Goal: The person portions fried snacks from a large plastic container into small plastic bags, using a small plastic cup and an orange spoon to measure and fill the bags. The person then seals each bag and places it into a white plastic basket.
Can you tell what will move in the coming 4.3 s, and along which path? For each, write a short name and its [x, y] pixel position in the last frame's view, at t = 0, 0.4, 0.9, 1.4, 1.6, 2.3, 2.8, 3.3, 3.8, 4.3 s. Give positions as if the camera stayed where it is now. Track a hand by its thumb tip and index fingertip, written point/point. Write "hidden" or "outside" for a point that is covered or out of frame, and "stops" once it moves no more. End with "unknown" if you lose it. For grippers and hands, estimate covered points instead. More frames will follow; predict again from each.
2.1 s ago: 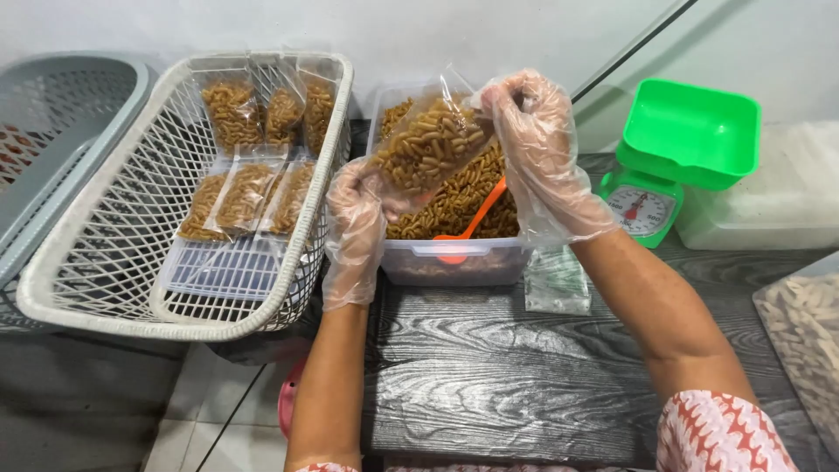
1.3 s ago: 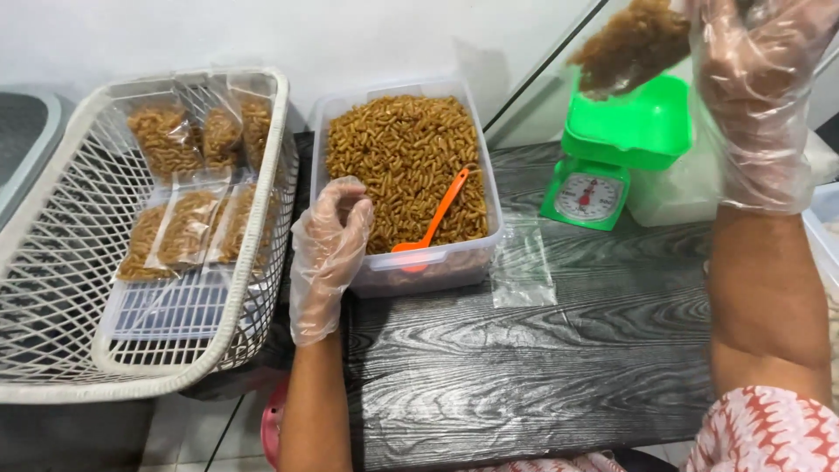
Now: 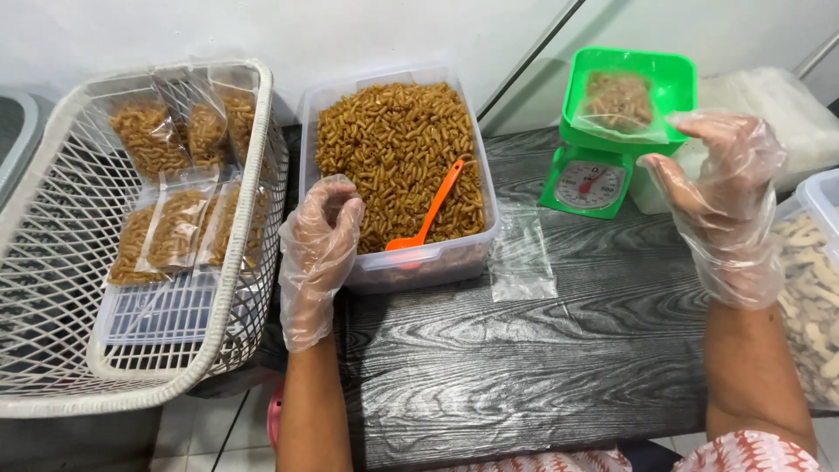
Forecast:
clear plastic snack bag: [619, 102] [619, 102] [636, 66] [620, 82] [512, 234] [440, 315] stops
left hand: [354, 201]/[351, 192] [355, 202]/[352, 192] [354, 203]/[353, 192] [353, 204]/[352, 193] [357, 208]/[357, 201] [425, 302]/[422, 286] [425, 299]/[426, 298] [422, 297]/[429, 297] stops
right hand: [645, 150]/[680, 122] [635, 145]/[664, 108] [702, 38]/[701, 50] outside/[727, 11] [575, 151]/[567, 160] [441, 287]/[444, 276] [455, 296]/[456, 290] [453, 296]/[461, 293] [456, 294]/[453, 290] [452, 300]/[465, 295]

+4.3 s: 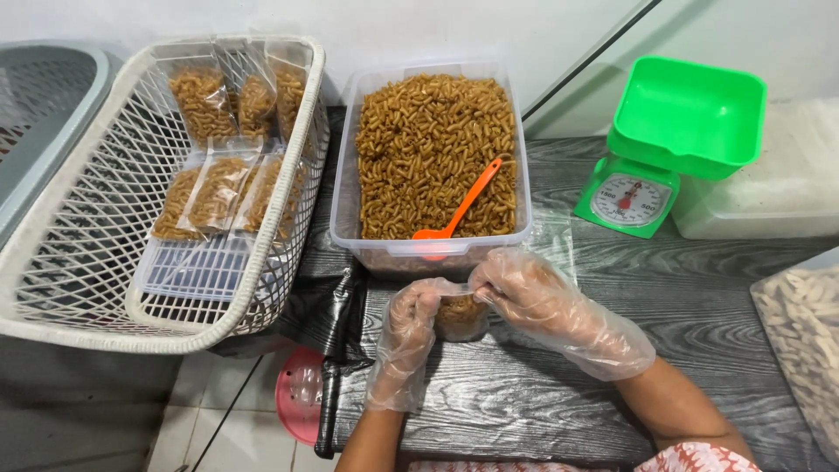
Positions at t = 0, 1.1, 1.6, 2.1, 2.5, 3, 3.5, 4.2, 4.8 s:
clear plastic snack bag: [460, 312] [470, 307] [289, 129] [167, 171] [165, 183] stops
clear plastic snack bag: [552, 244] [552, 244] [552, 244] [552, 244] [552, 244] [552, 244] [552, 244] [527, 308] [496, 301]
left hand: [441, 289]/[452, 293] [475, 326]/[478, 315] [468, 318]/[471, 304] [466, 318]/[465, 326] [466, 323]/[470, 317] [454, 317]/[456, 309] [472, 312]/[474, 301] [524, 337]/[493, 266] [525, 326]/[463, 262]
right hand: [471, 295]/[484, 292] [487, 276]/[489, 280] [309, 42]/[329, 70] [169, 116]/[167, 113] [182, 109]/[176, 80] [524, 192]/[516, 175] [533, 242]/[525, 203] [558, 274]/[560, 282] [516, 301]/[510, 278]

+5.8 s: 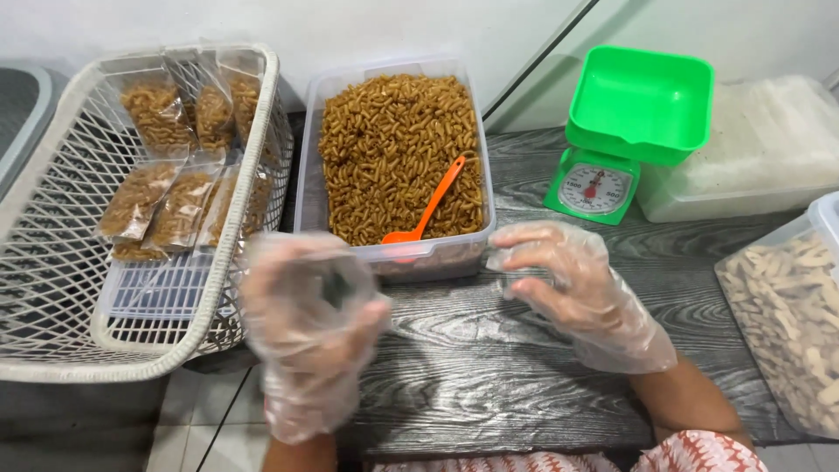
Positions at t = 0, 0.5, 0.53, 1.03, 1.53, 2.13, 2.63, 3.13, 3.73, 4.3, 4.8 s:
clear plastic snack bag: [328, 291] [341, 172] [341, 171] [340, 173] [352, 174] [359, 176] stops
orange plastic spoon: [427, 214] [423, 221] [423, 219] [402, 197] [408, 211] [451, 167] [371, 133] [402, 123] [449, 213] [442, 140] [373, 136]
left hand: [393, 297]/[332, 241] [381, 180]/[321, 131] [381, 182]/[321, 130] [383, 184]/[299, 126] [393, 189]/[314, 126] [336, 175]/[319, 141] [394, 207]/[336, 141] [333, 186]/[327, 152] [383, 207]/[338, 145] [382, 204]/[327, 139] [386, 199]/[327, 134]
right hand: [507, 284]/[499, 268] [433, 200]/[438, 185] [429, 201]/[436, 186] [429, 177]/[437, 166] [431, 189]/[443, 195] [479, 136]/[484, 133] [374, 148]/[422, 191] [416, 153]/[443, 170] [459, 203]/[472, 191] [484, 104]/[494, 126] [374, 158]/[418, 190]

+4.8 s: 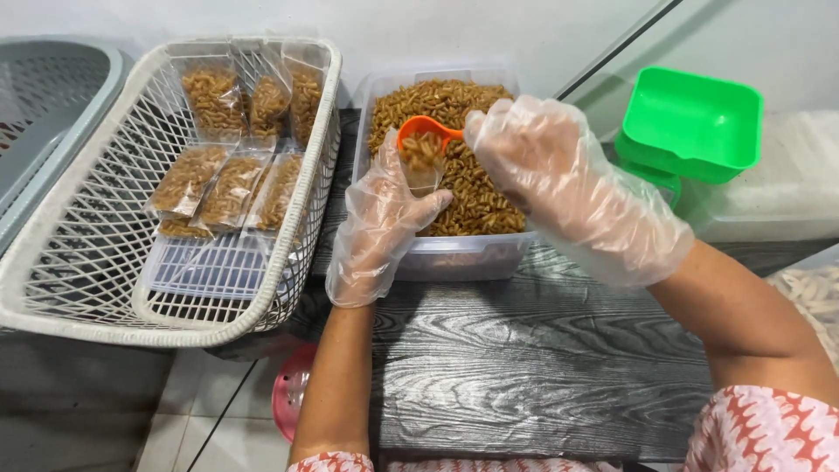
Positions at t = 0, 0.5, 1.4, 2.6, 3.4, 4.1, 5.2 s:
orange plastic spoon: [443, 132] [472, 140] [481, 218] [450, 128] [461, 154] [475, 218] [440, 132]
left hand: [451, 193]/[394, 128] [383, 164]/[391, 136] [447, 206]/[393, 141] [448, 192]/[396, 133] [446, 199]/[396, 138] [387, 186]/[374, 132] [446, 188]/[391, 129]
right hand: [470, 147]/[505, 181] [506, 135]/[532, 167] [495, 203]/[513, 194] [515, 126]/[530, 152] [490, 130]/[510, 156] [498, 195]/[505, 194] [482, 156]/[505, 175]

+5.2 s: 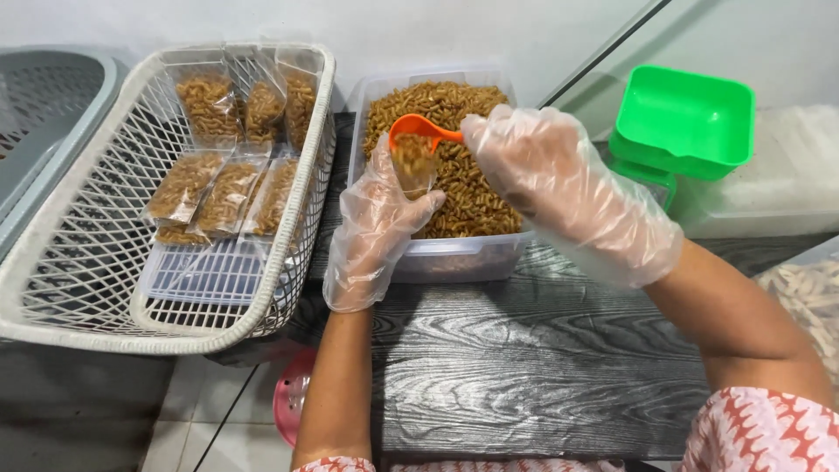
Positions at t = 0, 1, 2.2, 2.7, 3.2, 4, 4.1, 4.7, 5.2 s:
clear plastic snack bag: [414, 173] [416, 172] [418, 173] [420, 172] [419, 171] [412, 172] [414, 162] [420, 149] [434, 149]
orange plastic spoon: [437, 132] [486, 209] [480, 128] [445, 114] [477, 213] [476, 224] stops
left hand: [444, 188]/[388, 129] [374, 179]/[390, 138] [376, 173]/[389, 142] [399, 179]/[391, 144] [446, 191]/[392, 135] [452, 196]/[390, 126] [432, 191]/[383, 125] [446, 193]/[393, 122] [432, 190]/[406, 137]
right hand: [479, 155]/[503, 174] [509, 185]/[536, 196] [530, 88]/[530, 95] [503, 103]/[511, 129] [495, 189]/[506, 186] [416, 164]/[418, 165] [420, 146]/[417, 144] [457, 89]/[453, 109] [477, 79]/[472, 92]

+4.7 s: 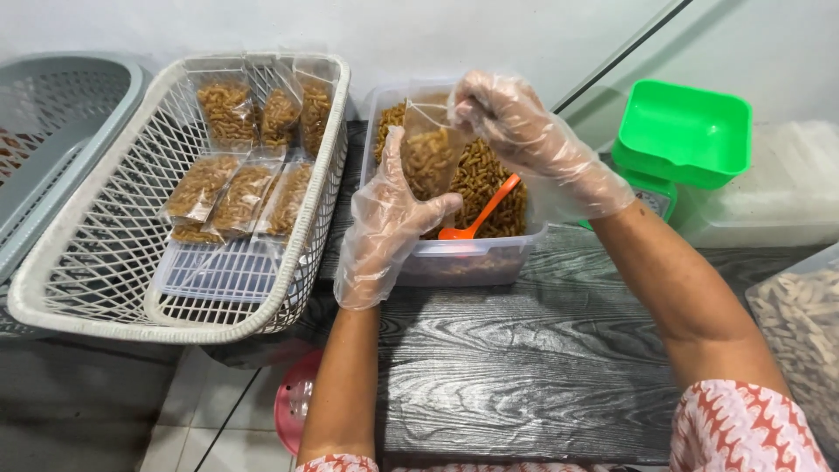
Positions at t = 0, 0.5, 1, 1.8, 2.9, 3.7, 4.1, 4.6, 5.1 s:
clear plastic snack bag: [430, 155] [442, 155] [426, 174] [415, 173] [437, 172] [454, 163] [489, 135] [690, 72] [695, 110]
left hand: [454, 196]/[405, 129] [441, 193]/[416, 143] [462, 198]/[395, 121] [460, 196]/[381, 120] [449, 212]/[430, 146] [441, 199]/[421, 166] [438, 206]/[447, 188] [442, 208]/[445, 183] [445, 203]/[445, 186]
right hand: [466, 100]/[461, 118] [484, 91]/[479, 103] [441, 124]/[441, 130] [421, 155]/[419, 155] [462, 119]/[465, 137] [491, 96]/[496, 106] [547, 61]/[551, 67] [814, 19]/[823, 31] [759, 62]/[759, 73]

